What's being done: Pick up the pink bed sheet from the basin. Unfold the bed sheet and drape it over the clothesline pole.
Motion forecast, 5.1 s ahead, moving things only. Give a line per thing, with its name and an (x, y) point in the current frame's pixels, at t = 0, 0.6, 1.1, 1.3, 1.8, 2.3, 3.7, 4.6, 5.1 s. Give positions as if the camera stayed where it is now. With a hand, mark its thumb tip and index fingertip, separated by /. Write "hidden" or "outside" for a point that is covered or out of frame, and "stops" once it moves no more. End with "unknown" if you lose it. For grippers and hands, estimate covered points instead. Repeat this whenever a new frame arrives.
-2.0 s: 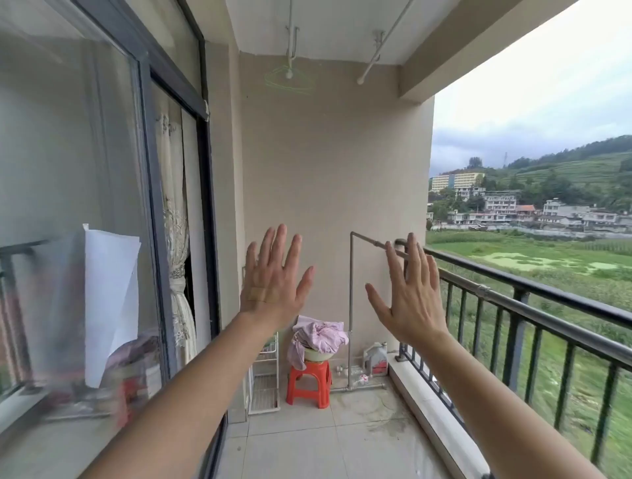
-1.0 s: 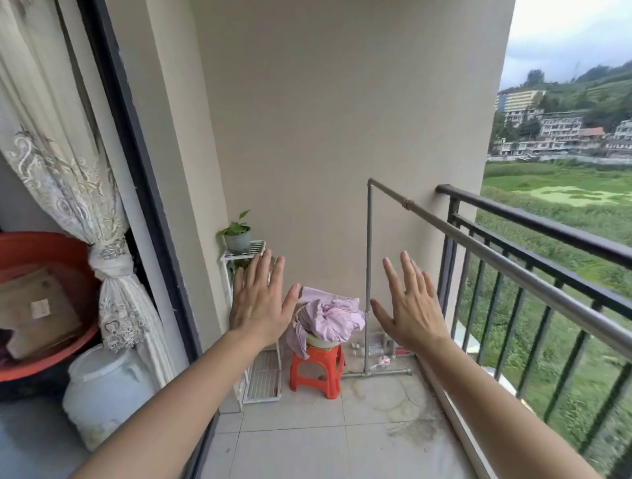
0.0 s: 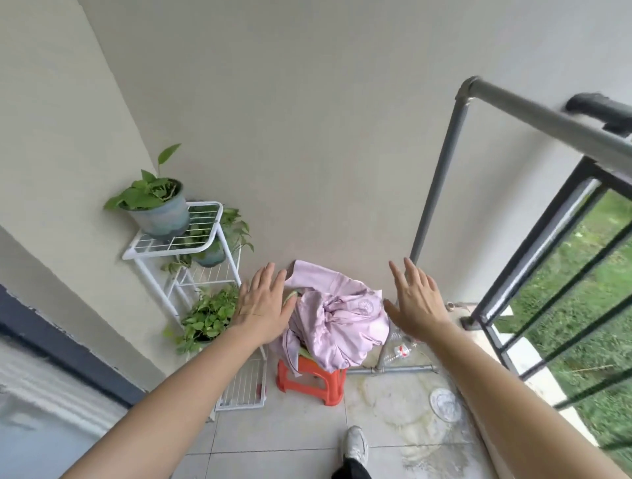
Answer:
pink patterned bed sheet: (336, 318) (336, 318) (334, 318) (333, 316) (332, 314) (329, 267) (351, 136) (374, 80) (471, 45)
left hand: (294, 292)/(282, 267) (314, 288)/(297, 293) (313, 312)/(293, 324) (305, 309)/(302, 320) (315, 309)/(309, 315) (321, 253)/(323, 247) (309, 101)/(298, 73) (331, 24)/(316, 8) outside
right hand: (383, 298)/(395, 260) (348, 289)/(353, 271) (337, 347)/(334, 334) (336, 336)/(335, 326) (328, 338)/(324, 329) (331, 274)/(351, 259) (410, 111)/(421, 95) outside outside

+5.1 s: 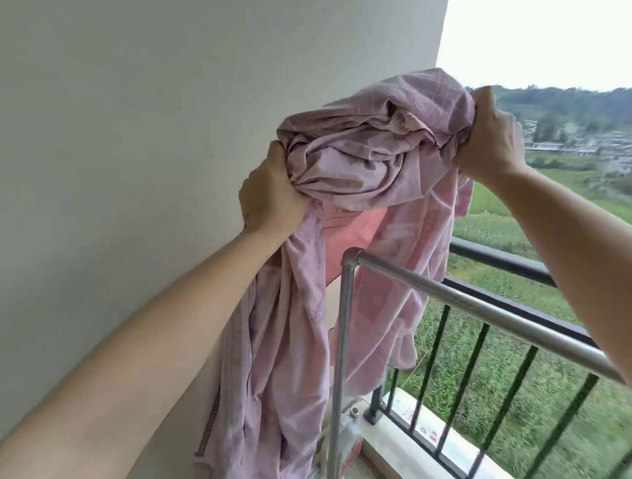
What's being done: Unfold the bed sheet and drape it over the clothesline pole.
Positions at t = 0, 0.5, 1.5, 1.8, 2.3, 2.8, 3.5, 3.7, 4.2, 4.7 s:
pink patterned bed sheet: (341, 222) (490, 262) outside hidden outside outside outside outside outside outside
left hand: (300, 175)/(284, 163) (434, 218)/(400, 200) outside unknown
right hand: (467, 128)/(473, 101) outside outside unknown

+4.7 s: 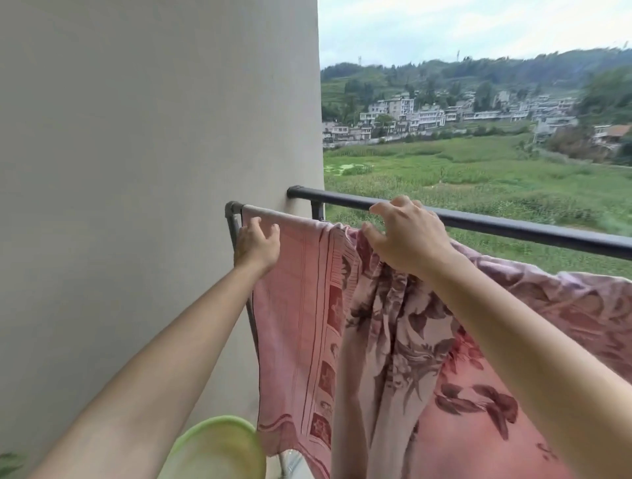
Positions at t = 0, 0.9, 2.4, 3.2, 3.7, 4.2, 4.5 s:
pink patterned bed sheet: (405, 346) (287, 282) (350, 334) (431, 409) (417, 394) (407, 394) (432, 396)
left hand: (274, 224)/(258, 219) (207, 125)/(214, 133) (280, 198)/(279, 216) (378, 230)/(366, 230) (376, 226)/(357, 243) (379, 222)/(367, 240) (578, 292)/(551, 272)
right hand: (365, 220)/(374, 206) (248, 203)/(252, 203) (369, 202)/(389, 216) outside (463, 281)/(493, 267) (563, 296)/(608, 280) outside

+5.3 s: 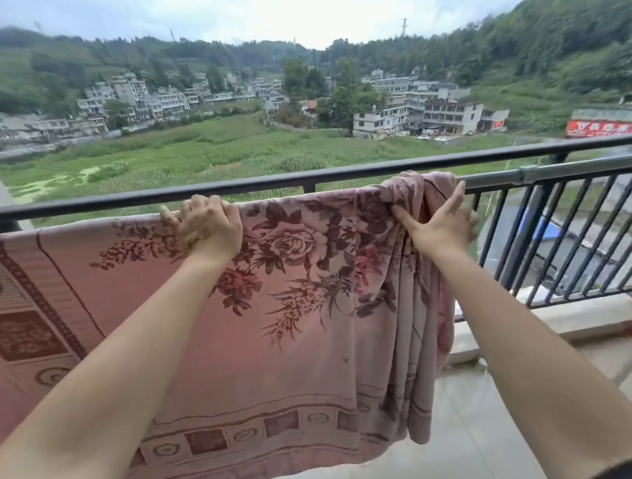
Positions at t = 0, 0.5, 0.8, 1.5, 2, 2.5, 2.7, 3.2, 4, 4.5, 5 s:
pink patterned bed sheet: (247, 326) (351, 293) (399, 270) (508, 249) (577, 252) (602, 223) (620, 211) outside outside outside outside
left hand: (224, 203)/(220, 217) (441, 170)/(421, 171) (493, 162)/(481, 175) (625, 110)/(601, 124) outside/(618, 147) outside outside outside outside outside outside
right hand: (398, 207)/(461, 186) (539, 168)/(535, 193) (556, 151)/(547, 168) outside outside outside outside outside outside outside outside

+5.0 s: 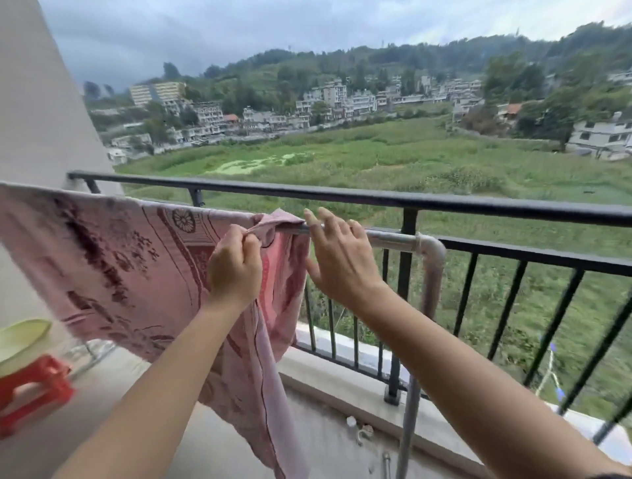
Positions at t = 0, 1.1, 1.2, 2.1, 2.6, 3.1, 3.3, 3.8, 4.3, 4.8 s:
pink patterned bed sheet: (168, 286) (149, 290) (151, 294) (294, 300) (273, 294) (324, 296) (314, 301) (337, 310) (338, 318) (332, 319)
left hand: (250, 237)/(252, 249) (240, 251)/(232, 260) (239, 244)/(234, 254) (380, 258)/(359, 264) (386, 268)/(368, 255) (391, 263)/(393, 264) (415, 274)/(399, 269) (437, 277)/(433, 282) (449, 266)/(442, 266) (489, 271)/(454, 252)
right hand: (306, 257)/(313, 209) (288, 225)/(290, 209) (285, 226)/(289, 213) (386, 203)/(380, 200) (386, 275)/(396, 271) (441, 200)/(434, 202) (439, 241)/(432, 235) (468, 248)/(456, 253) (459, 269)/(459, 277) (459, 276)/(458, 283)

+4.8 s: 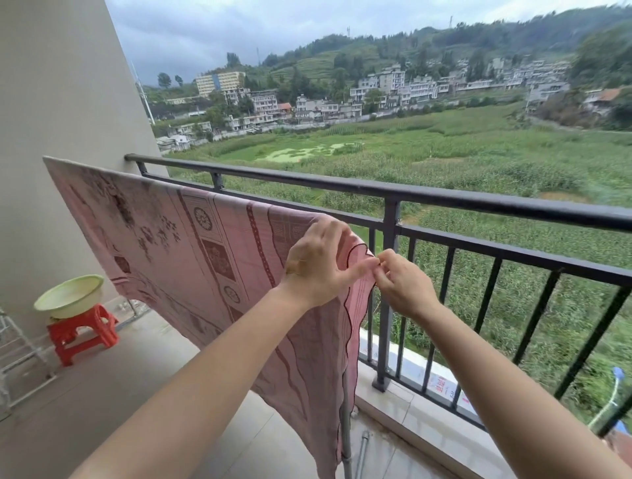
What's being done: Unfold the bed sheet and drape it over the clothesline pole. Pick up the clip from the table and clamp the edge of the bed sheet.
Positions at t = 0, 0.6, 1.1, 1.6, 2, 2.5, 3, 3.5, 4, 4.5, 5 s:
pink patterned bed sheet: (217, 277) (205, 268) (185, 260) (189, 254) (181, 262) (210, 289) outside stops
silver metal clip: hidden hidden hidden hidden hidden hidden hidden hidden hidden outside (408, 342)
left hand: (369, 253)/(346, 234) (329, 195)/(325, 207) (280, 190)/(279, 205) (292, 193)/(288, 217) (300, 196)/(296, 224) (399, 229)/(397, 226) outside outside outside outside/(507, 470) (346, 361)/(350, 352)
right hand: (372, 261)/(375, 268) (374, 235)/(375, 256) (340, 224)/(344, 224) (337, 228)/(356, 223) (367, 228)/(367, 248) (460, 348)/(455, 366) outside unknown

